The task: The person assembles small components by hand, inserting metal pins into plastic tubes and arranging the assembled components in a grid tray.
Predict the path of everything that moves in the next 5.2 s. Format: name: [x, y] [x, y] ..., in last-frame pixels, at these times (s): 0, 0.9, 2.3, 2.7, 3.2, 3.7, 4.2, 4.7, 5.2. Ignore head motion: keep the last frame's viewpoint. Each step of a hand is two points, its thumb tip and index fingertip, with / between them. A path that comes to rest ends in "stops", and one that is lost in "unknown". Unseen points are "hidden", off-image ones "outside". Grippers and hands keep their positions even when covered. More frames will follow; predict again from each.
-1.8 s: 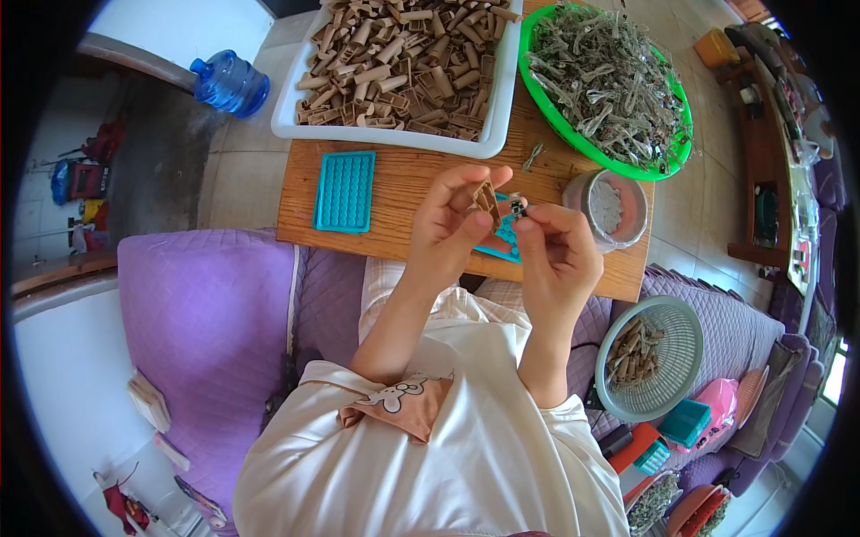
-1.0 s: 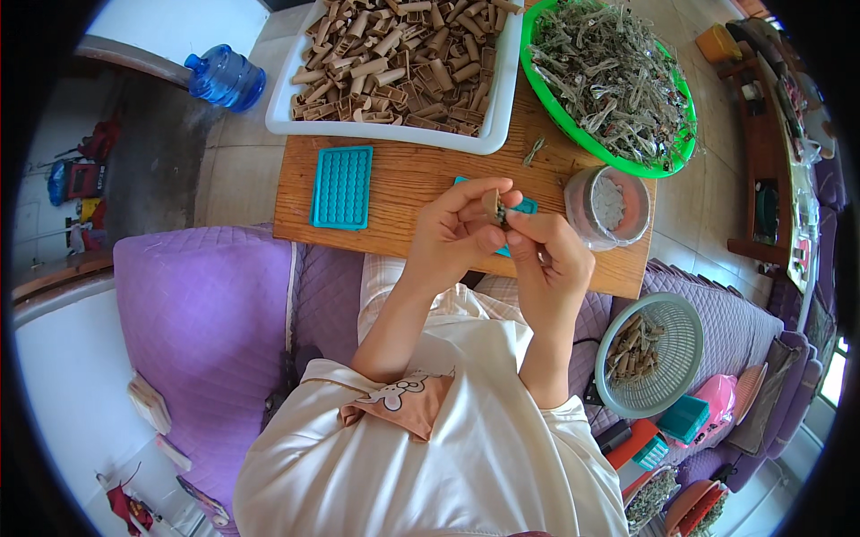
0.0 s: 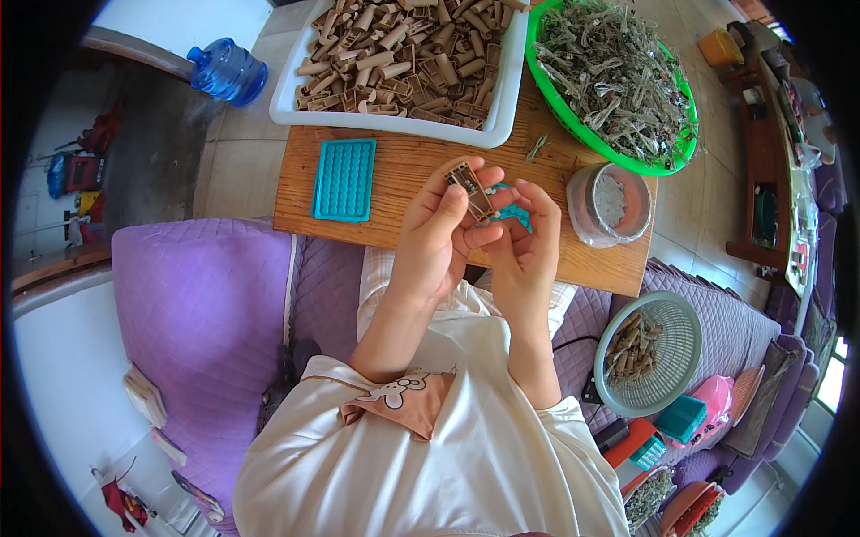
brown plastic half shell: [470, 192] [502, 199] [471, 227] [465, 234] [461, 233] [464, 231] [453, 233] [463, 226] [466, 227]
LED module with bundled wire: [472, 195] [506, 198] [471, 225] [465, 232] [462, 229] [458, 230] [454, 230] [465, 221] [468, 224]
left hand: [458, 185]/[478, 162] [508, 206]/[520, 184] [474, 227]/[485, 202] [469, 225]/[481, 214] [465, 226]/[477, 212] [468, 221]/[479, 209] [456, 223]/[468, 217] [466, 228]/[477, 210] [467, 234]/[479, 213]
right hand: [491, 226]/[522, 187] [506, 209]/[515, 175] [502, 225]/[512, 215] [515, 209]/[520, 198] [511, 199]/[511, 190] [484, 236]/[479, 223] [504, 206]/[504, 196] [481, 230]/[485, 225] [480, 231]/[488, 232]

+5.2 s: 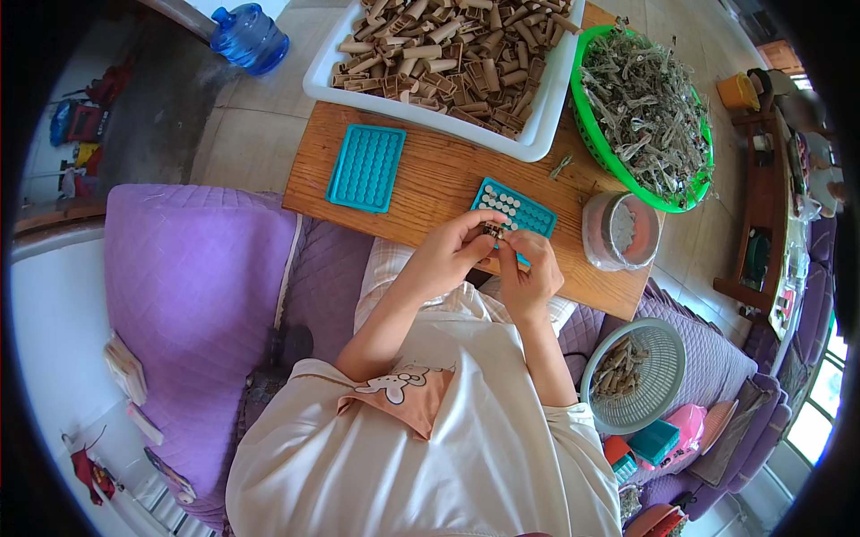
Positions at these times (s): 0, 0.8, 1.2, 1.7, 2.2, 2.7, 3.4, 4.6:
brown plastic half shell: [490, 234] [499, 237] [489, 233] [461, 236] [468, 241] [451, 225] [472, 198] [503, 214]
LED module with bundled wire: [493, 231] hidden hidden hidden hidden [451, 221] [472, 196] hidden
brown plastic half shell: hidden hidden hidden hidden hidden [540, 63] [555, 138] [514, 214]
left hand: [492, 241]/[505, 222] [497, 247]/[508, 230] [497, 244]/[507, 232] [470, 235]/[483, 225] [477, 238]/[489, 232] [455, 220]/[463, 202] [458, 185]/[476, 168] [511, 232]/[510, 192]
right hand: [505, 240]/[516, 243] [508, 251]/[517, 233] [502, 240]/[500, 208] [434, 89]/[435, 75] [418, 100]/[421, 89] [555, 57]/[541, 29] [563, 146]/[568, 132] [495, 242]/[510, 222]

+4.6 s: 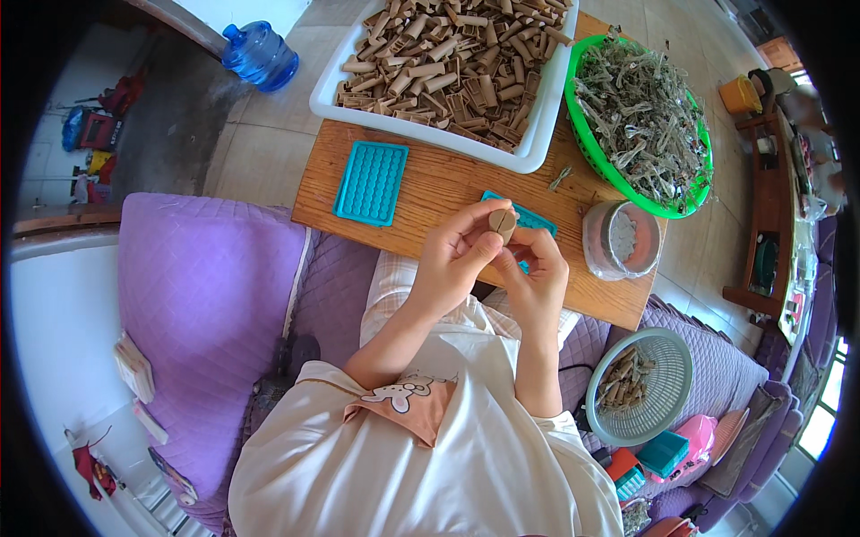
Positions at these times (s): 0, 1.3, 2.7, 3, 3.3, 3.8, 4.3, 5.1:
brown plastic half shell: [497, 224] [460, 218] [503, 243] [514, 253] [518, 261] [522, 265] [515, 255] [549, 274]
brown plastic half shell: [508, 224] [467, 218] [508, 244] [518, 254] [522, 261] [525, 265] [519, 255] [554, 275]
small clear plastic tab: hidden hidden [566, 230] [531, 240] [536, 252] [537, 256] [529, 246] hidden
left hand: [504, 240]/[503, 202] [455, 217]/[471, 199] [485, 223]/[519, 229] [505, 232]/[531, 231] [506, 239]/[530, 235] [511, 246]/[535, 242] [509, 234]/[529, 234] [558, 302]/[544, 253]
right hand: [491, 251]/[506, 232] [617, 238]/[624, 235] [588, 230]/[589, 229] [547, 245]/[547, 240] [548, 256]/[552, 252] [546, 261]/[550, 256] [536, 247]/[538, 243] [540, 279]/[551, 254]

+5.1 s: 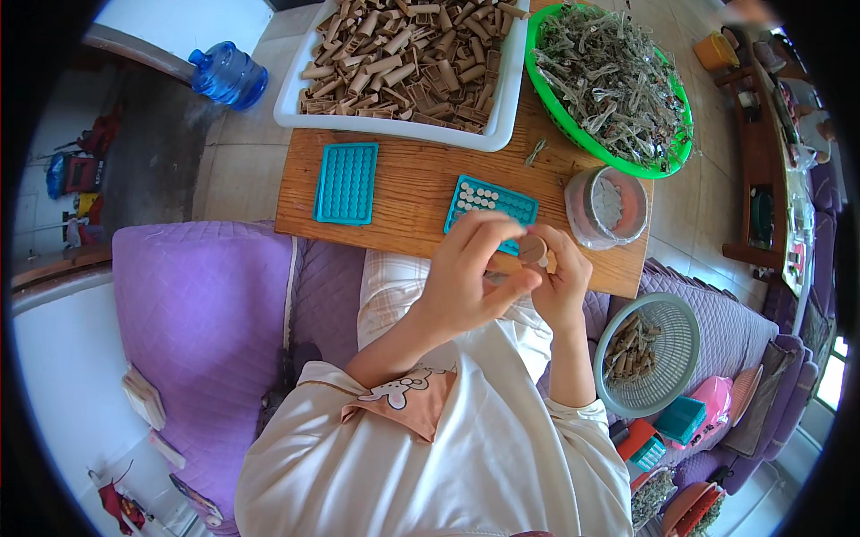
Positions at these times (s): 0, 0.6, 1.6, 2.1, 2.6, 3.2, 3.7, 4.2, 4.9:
brown plastic half shell: [531, 251] [519, 281] [678, 280] hidden hidden hidden hidden hidden hidden
brown plastic half shell: [536, 251] [524, 280] [680, 279] hidden hidden hidden hidden hidden hidden
LED module with bundled wire: [535, 152] [535, 152] [535, 152] [535, 152] [535, 152] [535, 157] [505, 218] [482, 230] [481, 232]
left hand: [540, 278]/[520, 229] [551, 303]/[490, 273] [451, 188]/[486, 215] [432, 209]/[418, 206] [435, 224]/[419, 225] [472, 231]/[467, 218] [511, 241]/[510, 209] [492, 248]/[494, 223] [483, 252]/[485, 223]
right hand: [523, 257]/[530, 230] [513, 276]/[518, 254] [683, 306]/[690, 299] [649, 270]/[656, 259] [552, 178]/[551, 176] [541, 174]/[539, 174] [524, 228]/[523, 210] [502, 239]/[504, 217] [495, 247]/[508, 231]

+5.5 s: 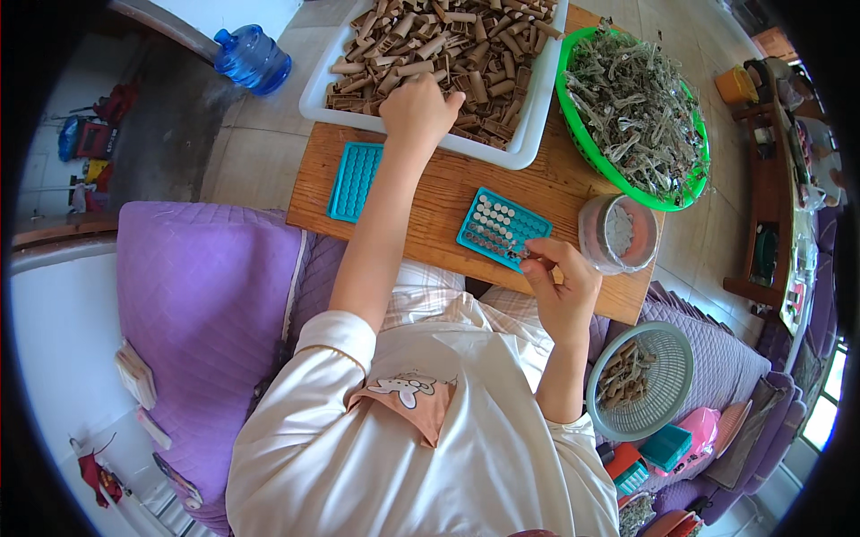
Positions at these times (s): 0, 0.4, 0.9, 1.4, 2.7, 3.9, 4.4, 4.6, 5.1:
LED module with bundled wire: [520, 252] [545, 232] [540, 227] [535, 241] [521, 232] [467, 224] [478, 236] stops
brown plastic half shell: hidden [489, 88] [514, 208] [526, 232] [510, 229] [468, 229] [480, 241] stops
left hand: [451, 103]/[430, 90] [498, 94]/[482, 83] [496, 192]/[526, 192] [523, 253]/[537, 217] [510, 237]/[512, 211] [467, 221]/[472, 204] [481, 232]/[489, 219] stops
right hand: [522, 261]/[533, 249] [545, 249]/[552, 241] [540, 245]/[548, 238] [531, 256]/[538, 253] [514, 241]/[529, 211] [519, 232]/[524, 219] [502, 246]/[505, 234] [517, 241]/[521, 228] [517, 241]/[518, 231]

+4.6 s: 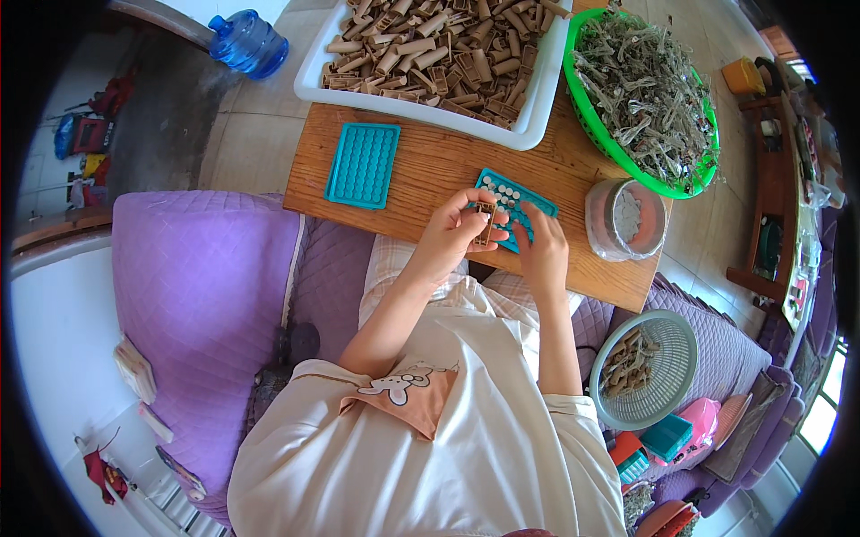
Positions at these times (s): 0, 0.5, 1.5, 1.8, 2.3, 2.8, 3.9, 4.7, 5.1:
LED module with bundled wire: [481, 220] [484, 222] [481, 216] [487, 220] [499, 221] hidden hidden hidden hidden
brown plastic half shell: [481, 223] [482, 226] [479, 219] [486, 224] [497, 224] [494, 228] [467, 225] [456, 229] [461, 209]
brown plastic half shell: hidden hidden hidden hidden hidden hidden hidden [522, 79] [498, 94]
left hand: [484, 212]/[492, 201] [486, 218]/[495, 203] [480, 205]/[490, 196] [488, 213]/[498, 203] [500, 229]/[512, 215] [495, 233]/[504, 223] [474, 225]/[485, 218] [461, 219]/[471, 212] [457, 191]/[470, 184]
right hand: [522, 224]/[526, 210] [522, 223]/[524, 213] [516, 233]/[520, 225] [518, 230]/[523, 223] [512, 230]/[520, 221] [511, 233]/[512, 219] [532, 52]/[525, 41] [540, 62]/[527, 57] [524, 86]/[495, 68]

